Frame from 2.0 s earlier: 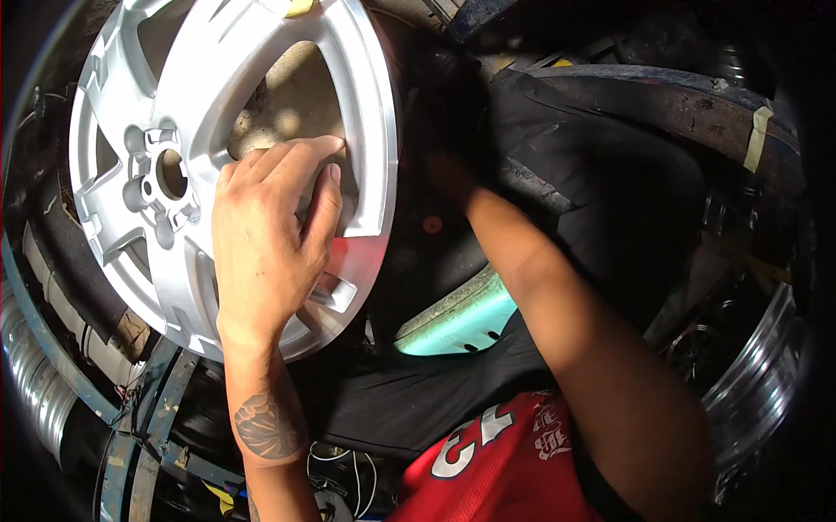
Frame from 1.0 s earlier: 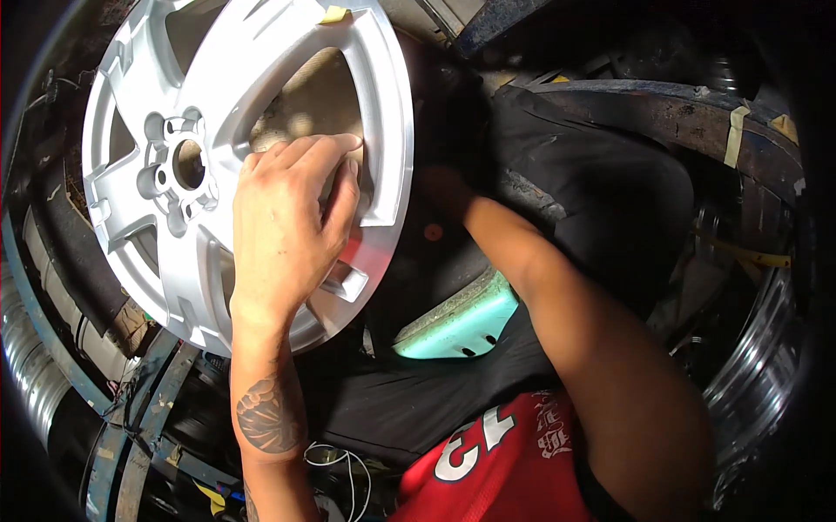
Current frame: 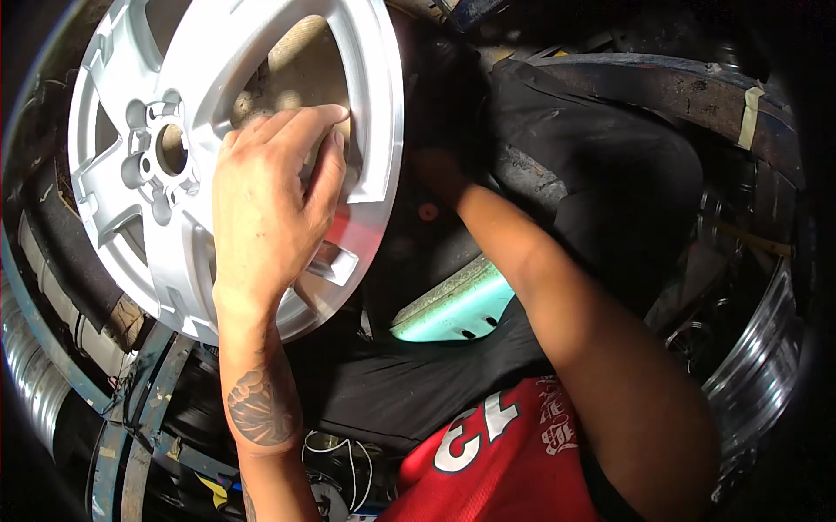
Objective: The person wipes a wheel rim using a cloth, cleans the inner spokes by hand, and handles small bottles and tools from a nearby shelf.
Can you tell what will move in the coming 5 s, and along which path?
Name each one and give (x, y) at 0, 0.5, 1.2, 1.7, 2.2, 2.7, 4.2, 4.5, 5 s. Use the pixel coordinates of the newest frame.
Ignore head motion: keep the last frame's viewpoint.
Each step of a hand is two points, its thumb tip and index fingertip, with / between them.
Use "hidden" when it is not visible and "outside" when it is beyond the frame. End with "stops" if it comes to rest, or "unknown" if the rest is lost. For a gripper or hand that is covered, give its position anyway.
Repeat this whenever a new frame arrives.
clear plastic bottle with orange cap: (431, 207) (431, 207) (431, 207) (431, 207) (431, 207) (431, 207) (431, 207) (443, 304) (445, 419)
small tan sandpaper piece: (344, 129) (343, 128) (340, 128) (342, 127) (341, 126) (340, 131) (311, 179) hidden hidden
left hand: (334, 141)/(335, 118) (333, 140)/(335, 117) (331, 142)/(336, 119) (331, 142)/(334, 120) (331, 141)/(332, 121) (325, 148)/(330, 123) (283, 177)/(298, 143) (290, 372)/(300, 351) (476, 413)/(417, 414)
right hand: (406, 163)/(411, 161) (406, 152)/(412, 151) (402, 171)/(404, 170) (402, 142)/(410, 146) (398, 150)/(398, 153) (401, 167)/(397, 153) (440, 229)/(406, 223) (477, 288)/(431, 268) (484, 415)/(451, 395)

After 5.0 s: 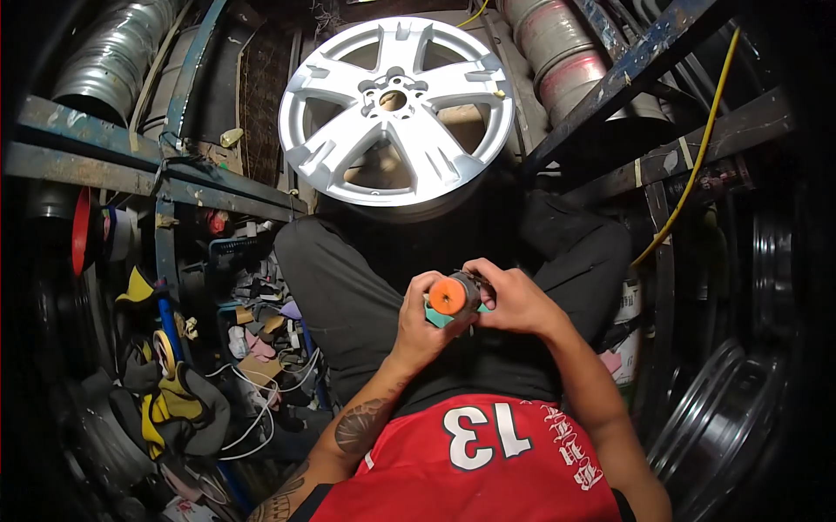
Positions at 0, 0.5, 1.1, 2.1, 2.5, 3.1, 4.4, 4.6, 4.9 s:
clear plastic bottle with orange cap: (453, 295) (452, 316) (631, 367) (587, 282) (603, 253) hidden (619, 226) hidden hidden
thin dark metal tool: hidden (501, 294) hidden hidden hidden hidden hidden hidden (599, 302)
left hand: (468, 319)/(440, 275) (464, 328)/(443, 288) (572, 383)/(595, 329) (548, 336)/(558, 322) (548, 337)/(558, 323) (546, 338)/(557, 326) (542, 335)/(556, 324) (545, 339)/(558, 332) (441, 368)/(444, 370)
right hand: (475, 320)/(466, 276) (487, 339)/(477, 300) (605, 400)/(633, 328) (562, 295)/(576, 288) (603, 242)/(608, 244) (577, 221)/(585, 220) (523, 344)/(522, 338) (535, 331)/(529, 324) (589, 302)/(583, 296)

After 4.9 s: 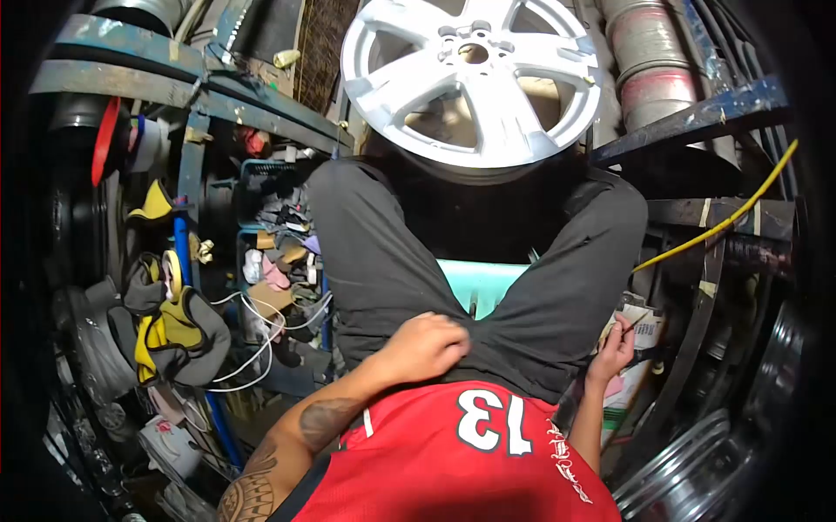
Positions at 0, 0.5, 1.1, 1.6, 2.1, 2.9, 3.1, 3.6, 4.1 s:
thin dark metal tool: (627, 326) (651, 176) (628, 161) (613, 153) (634, 194) (503, 256) (453, 277) (387, 305) (420, 294)
small pink rag: (274, 273) (274, 273) (274, 273) (274, 273) (274, 273) (266, 284) (267, 292) (381, 290) (351, 385)
left hand: (461, 351)/(463, 352) (468, 294)/(460, 294) (472, 338)/(457, 350) (502, 306)/(493, 312) (365, 276)/(371, 273) (270, 284)/(265, 279) (253, 296)/(251, 285) (351, 285)/(357, 280) (363, 364)/(360, 369)
right hand: (618, 323)/(614, 314) (626, 178)/(620, 167) (600, 178)/(593, 178) (600, 155)/(591, 148) (616, 196)/(609, 182) (486, 271)/(480, 264) (442, 298)/(434, 288) (402, 324)/(398, 317) (411, 305)/(406, 303)

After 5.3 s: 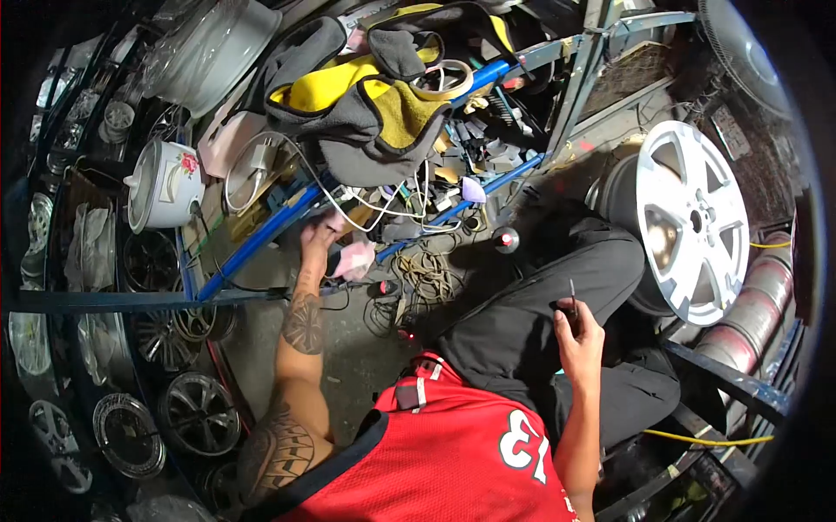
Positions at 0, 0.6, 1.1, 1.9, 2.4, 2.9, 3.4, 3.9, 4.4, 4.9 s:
thin dark metal tool: (573, 303) (568, 313) (551, 341) (567, 362) (571, 363) (585, 366) (600, 369) (594, 376) (588, 382) (613, 399)
pink cloth with dark stains: (334, 224) (378, 274) (538, 327) (561, 338) (572, 339) (574, 341) (584, 360) (588, 363) (582, 372) (618, 378)
left hand: (320, 222)/(320, 212) (352, 252)/(358, 246) (546, 310)/(548, 292) (564, 340)/(575, 318) (569, 354)/(578, 324) (575, 354)/(579, 335) (595, 356)/(594, 329) (594, 375)/(593, 336) (599, 348)/(603, 328) (613, 388)/(619, 380)
right hand: (562, 313)/(562, 308) (565, 332)/(567, 317) (550, 358)/(552, 341) (570, 366)/(561, 363) (577, 368)/(565, 370) (580, 365)/(581, 363) (606, 378)/(588, 384) (600, 388)/(581, 395) (592, 394)/(580, 393) (622, 401)/(601, 405)

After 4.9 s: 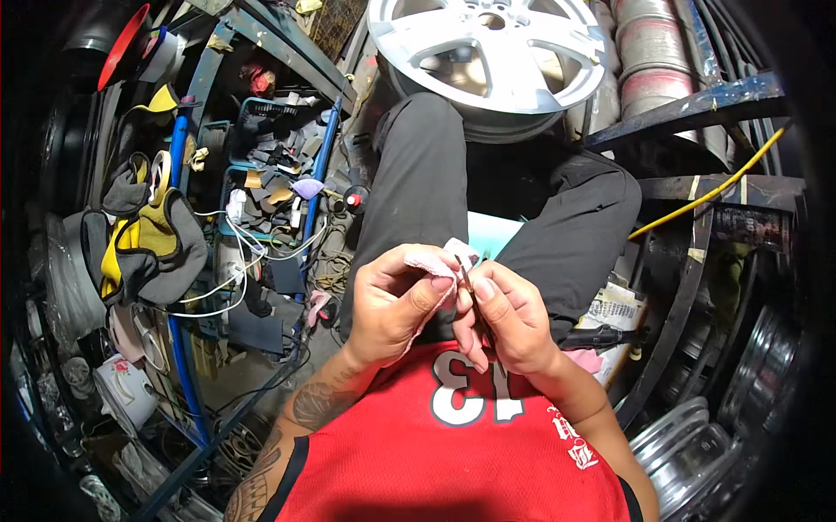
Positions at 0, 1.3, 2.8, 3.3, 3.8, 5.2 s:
pink cloth with dark stains: (441, 266) (492, 269) (450, 244) (582, 305) (544, 262) (565, 267)
left hand: (443, 282)/(446, 267) (521, 236)/(507, 230) (428, 205)/(463, 199) (590, 278)/(602, 276) (516, 205)/(524, 197) (548, 233)/(555, 252)
right hand: (483, 281)/(461, 304) (545, 272)/(545, 262) (530, 255)/(534, 238) (625, 331)/(641, 315) (688, 338)/(688, 337) (544, 327)/(544, 321)

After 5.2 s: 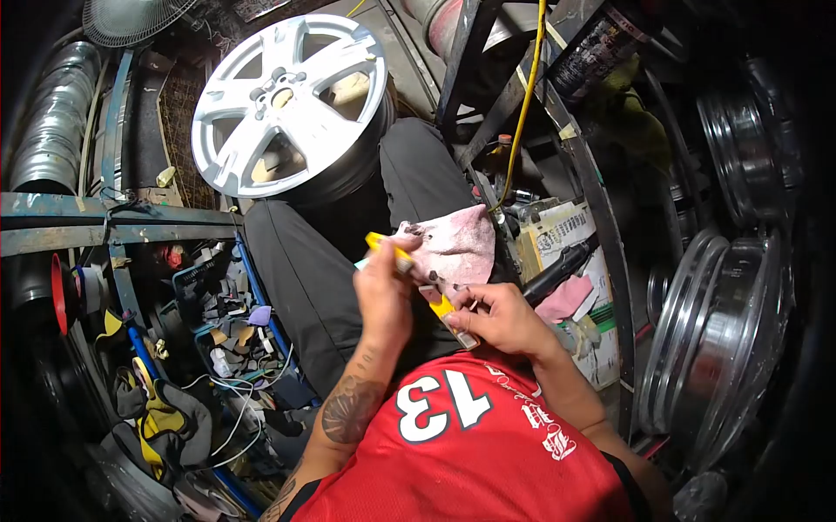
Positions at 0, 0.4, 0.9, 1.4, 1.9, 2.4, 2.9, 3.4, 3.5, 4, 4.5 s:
yellow and clear blade case: (447, 315) (450, 311) (460, 309) (462, 310) (462, 314) (463, 314) (466, 314) (459, 322) (457, 320) (446, 321) (451, 297)
yellow blade case cap: (388, 251) (420, 272) (435, 288) (435, 290) (439, 290) (438, 293) (441, 297) (428, 310) (425, 307) (411, 305) (430, 295)
utility knife blade: hidden hidden hidden hidden (483, 285) (481, 286) (492, 291) (501, 285) (506, 277) (486, 299) (473, 312)
left hand: (392, 246)/(416, 252) (431, 275)/(435, 275) (463, 305)/(450, 293) (463, 309)/(453, 299) (464, 311)/(451, 301) (463, 310)/(450, 305) (464, 313)/(453, 307) (455, 323)/(439, 317) (453, 324)/(435, 317) (442, 319)/(426, 315) (446, 299)/(437, 293)
right hand: (453, 316)/(456, 309) (459, 309)/(462, 299) (477, 291)/(477, 286) (479, 295)/(480, 287) (482, 298)/(483, 290) (482, 299)/(483, 289) (500, 283)/(506, 277) (516, 270)/(518, 270) (523, 262)/(525, 261) (493, 274)/(496, 272) (524, 264)/(527, 264)

